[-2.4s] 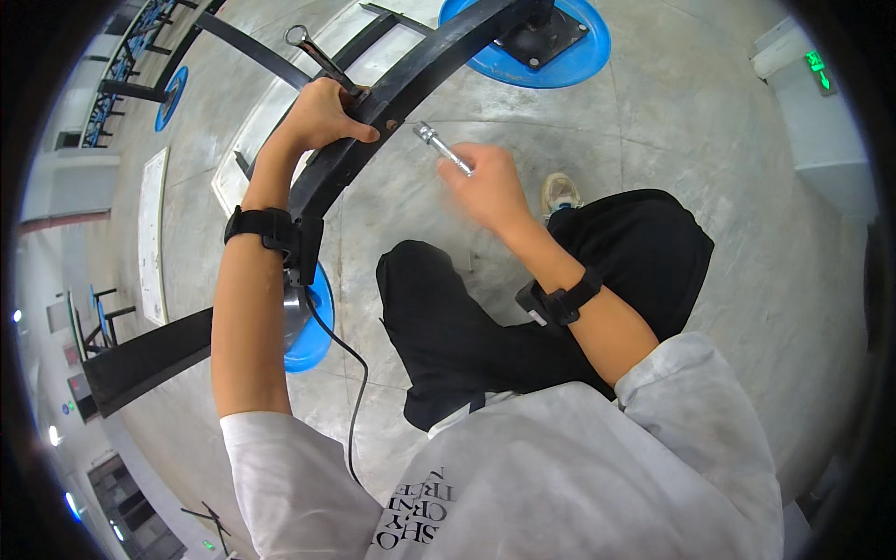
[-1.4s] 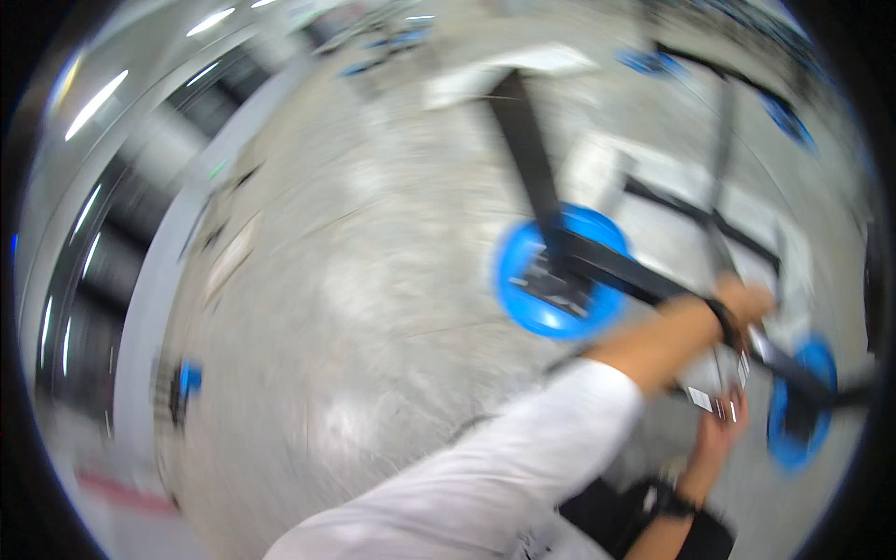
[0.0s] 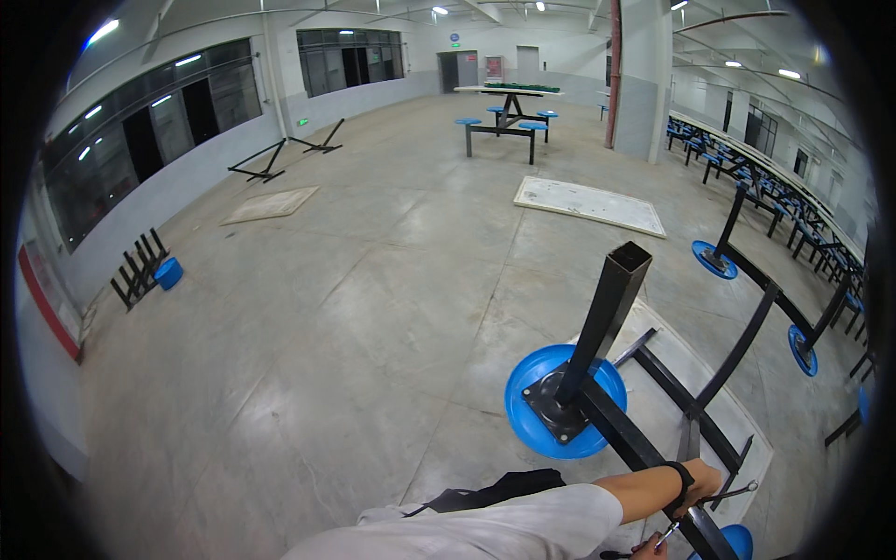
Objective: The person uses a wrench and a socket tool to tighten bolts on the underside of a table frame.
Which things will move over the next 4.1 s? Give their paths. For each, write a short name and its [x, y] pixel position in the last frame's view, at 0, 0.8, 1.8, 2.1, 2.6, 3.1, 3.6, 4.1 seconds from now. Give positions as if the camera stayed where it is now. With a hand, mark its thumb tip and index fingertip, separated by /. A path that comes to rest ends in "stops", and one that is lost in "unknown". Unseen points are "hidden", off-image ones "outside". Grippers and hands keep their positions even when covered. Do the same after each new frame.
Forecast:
ratchet socket wrench with black grip: [658, 543] [630, 541] [619, 549] [617, 542] [621, 541] [641, 558] [668, 543] hidden
left hand: [673, 516]/[690, 499] [661, 505]/[678, 485] [672, 507]/[690, 486] [672, 507]/[690, 486] [675, 504]/[693, 488] [676, 519]/[696, 505] [693, 506]/[710, 486] [715, 494]/[719, 482]
right hand: [659, 532]/[650, 540] [635, 534]/[650, 533] [652, 547]/[655, 537] [653, 542]/[653, 536] [658, 540]/[658, 536] [669, 547]/[662, 548] [674, 542]/[670, 539] [683, 541]/[681, 537]

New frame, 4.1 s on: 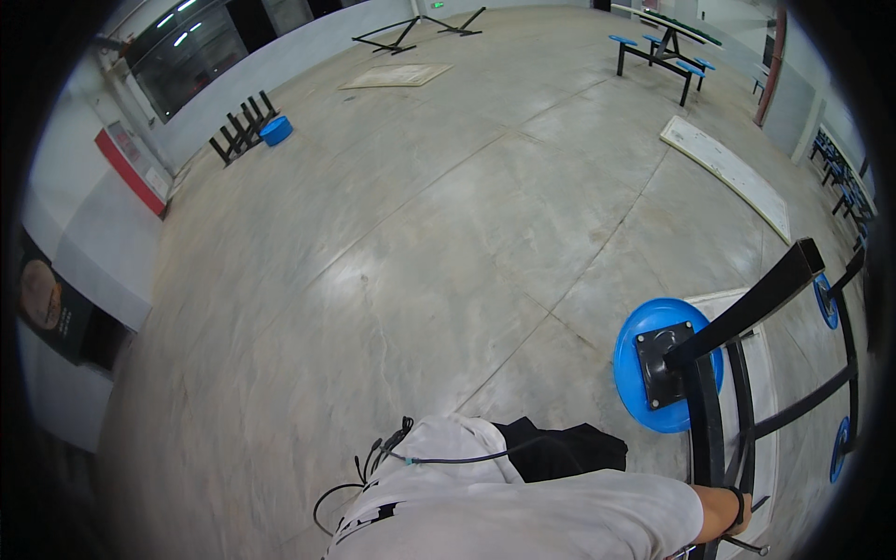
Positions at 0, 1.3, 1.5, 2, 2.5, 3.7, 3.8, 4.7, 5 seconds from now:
ratchet socket wrench with black grip: hidden [638, 549] [633, 547] [638, 543] [661, 542] [645, 532] [644, 530] [642, 552] [633, 545]
black seat frame with two blue seats: [710, 497] [718, 522] [713, 516] stops
left hand: [725, 536]/[734, 526] [701, 523]/[718, 516] [696, 526]/[717, 514] stops
right hand: outside/[676, 557] [656, 552]/[662, 549] outside/[661, 552] [661, 553]/[667, 545] [665, 541]/[667, 538] [666, 550]/[671, 540] [665, 550]/[671, 539] [647, 547]/[649, 544] [656, 549]/[657, 543]

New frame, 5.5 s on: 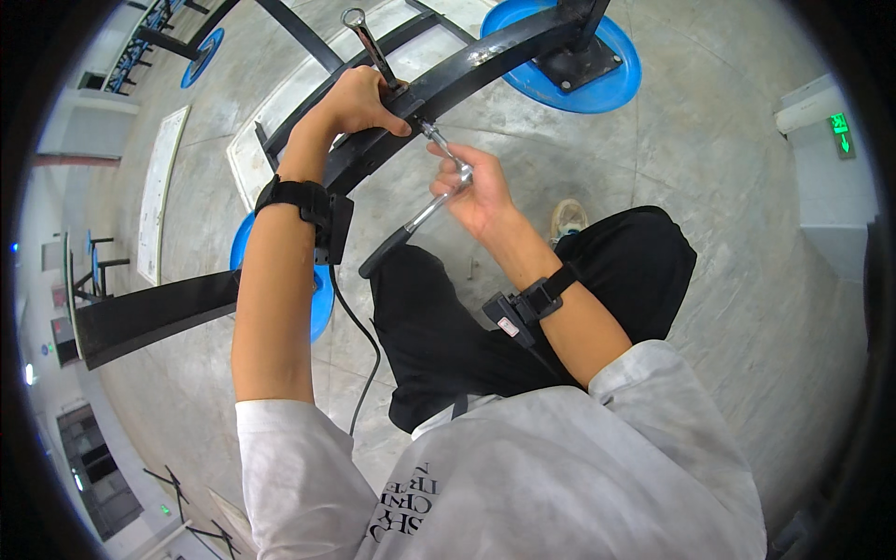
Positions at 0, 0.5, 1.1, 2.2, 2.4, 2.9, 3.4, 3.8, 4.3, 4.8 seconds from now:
ratchet socket wrench with black grip: [445, 199] [463, 173] [466, 177] [433, 161] [432, 164] [432, 165] [431, 164] [432, 164] [488, 187] [520, 262]
black seat frame with two blue seats: [389, 125] [386, 122] [386, 122] [383, 125] [384, 124] [385, 123] [386, 124] [386, 125] [385, 124] [349, 160]
right hand: [452, 146]/[436, 148] [440, 173]/[445, 163] [456, 135]/[452, 152] [421, 121]/[428, 136] [419, 125]/[427, 135] [423, 124]/[422, 135] [427, 120]/[423, 135] [421, 122]/[424, 132] [474, 174]/[484, 186] [488, 272]/[489, 268]

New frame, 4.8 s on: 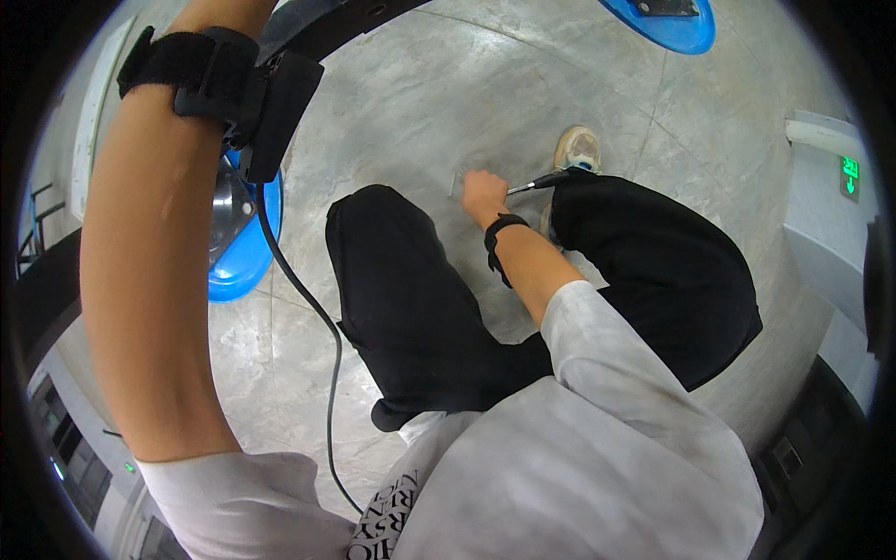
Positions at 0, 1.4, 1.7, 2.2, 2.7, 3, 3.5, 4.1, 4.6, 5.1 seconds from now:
ratchet socket wrench with black grip: [515, 189] [493, 208] stops
silver combination wrench: hidden hidden hidden hidden outside hidden [520, 138] [521, 163] stops
black seat frame with two blue seats: [336, 17] outside outside outside outside outside outside outside outside outside
right hand: [472, 195]/[474, 190] outside outside outside outside unknown

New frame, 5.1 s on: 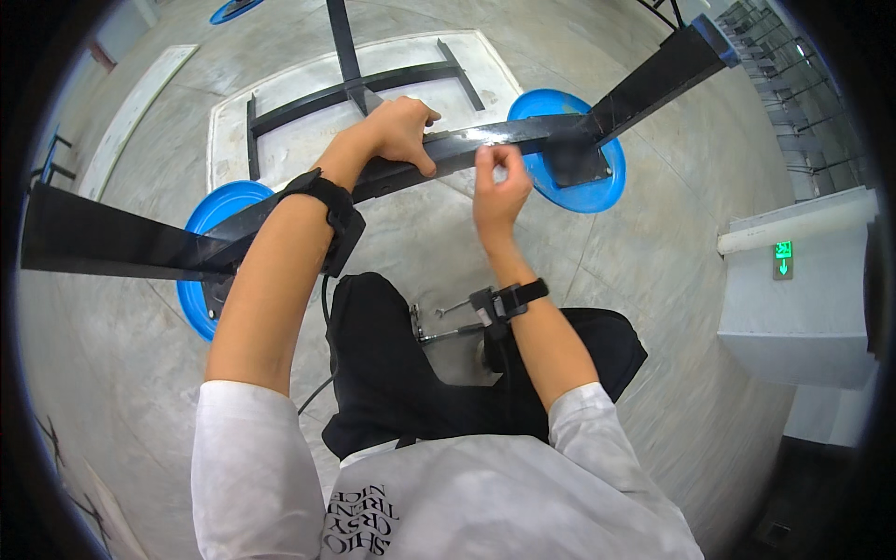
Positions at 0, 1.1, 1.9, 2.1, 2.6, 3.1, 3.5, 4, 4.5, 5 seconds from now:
ratchet socket wrench with black grip: [440, 336] [440, 336] [440, 336] [440, 336] [440, 336] [440, 336] [440, 336] [440, 336] [443, 329] [588, 378]
silver combination wrench: [455, 307] [455, 307] [455, 307] [455, 307] [455, 307] [455, 307] [455, 307] [455, 307] [455, 307] [488, 271]
black seat frame with two blue seats: [412, 161] hidden [423, 156] [432, 161] [429, 179] [443, 246] [430, 248] [436, 267] stops
left hand: [427, 170]/[432, 119] [426, 165]/[426, 132] [417, 179]/[415, 151] [423, 175]/[424, 148] [338, 219]/[342, 177] [376, 281]/[376, 255] [366, 283]/[368, 262] [391, 314]/[402, 303] [428, 305]/[426, 302] [485, 286]/[481, 278]
right hand: [479, 148]/[484, 158] [539, 180]/[529, 183] [460, 259]/[464, 233] [508, 170]/[488, 115] [502, 160]/[490, 133] [499, 233]/[489, 210] [482, 240]/[474, 225] [484, 290]/[471, 280] [453, 337]/[448, 331] [592, 401]/[595, 397]

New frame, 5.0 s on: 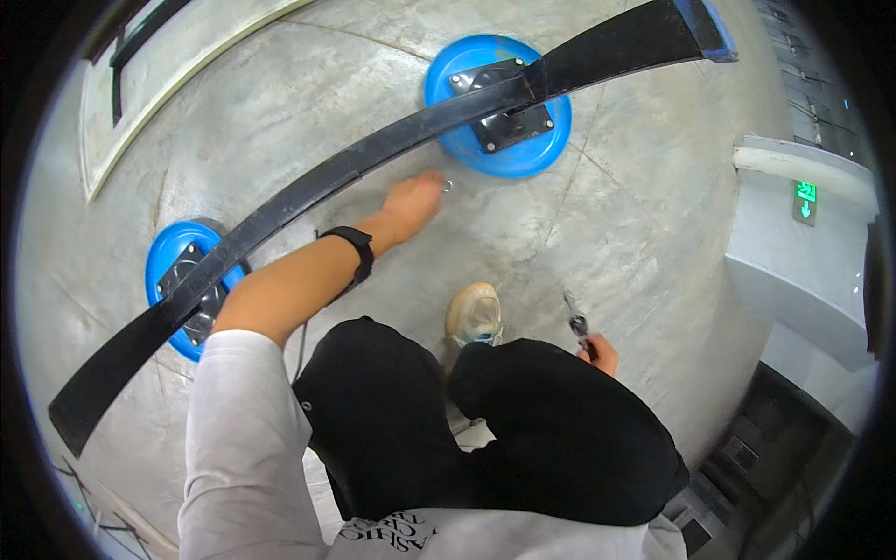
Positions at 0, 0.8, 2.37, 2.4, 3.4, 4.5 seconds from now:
left hand: [440, 203]/[434, 191] [462, 232]/[471, 221] unknown
right hand: [582, 352]/[586, 347] [560, 338]/[564, 337] [823, 114]/[821, 131] [816, 102]/[815, 119] unknown

